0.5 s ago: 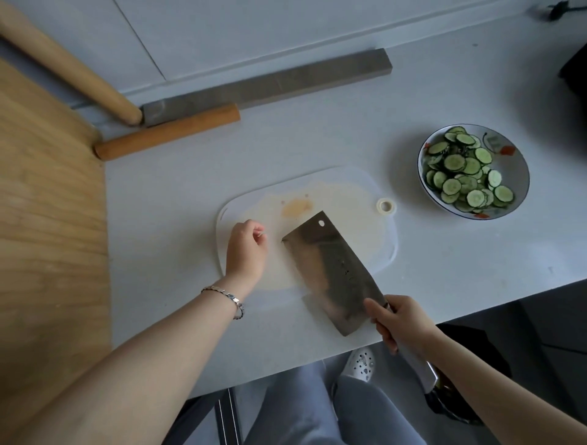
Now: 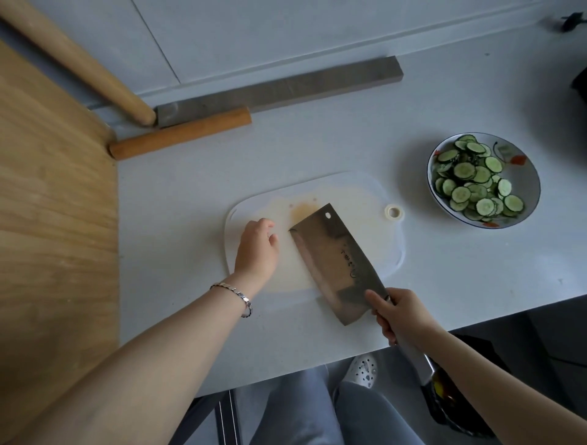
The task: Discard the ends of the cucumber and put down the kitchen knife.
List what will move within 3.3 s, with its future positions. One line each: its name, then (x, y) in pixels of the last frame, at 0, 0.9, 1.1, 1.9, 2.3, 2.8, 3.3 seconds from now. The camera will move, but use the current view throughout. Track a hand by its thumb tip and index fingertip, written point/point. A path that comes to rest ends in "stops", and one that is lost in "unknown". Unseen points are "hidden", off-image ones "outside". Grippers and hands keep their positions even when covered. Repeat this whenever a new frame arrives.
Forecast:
steel kitchen cleaver: (349, 276) outside outside outside outside (355, 110) (312, 107)
left hand: (268, 236)/(270, 226) outside outside outside (547, 228)/(534, 233) (263, 137)/(267, 138) (241, 126)/(246, 129)
right hand: (365, 292)/(376, 314) outside outside outside outside (378, 121)/(388, 110) (350, 135)/(349, 114)

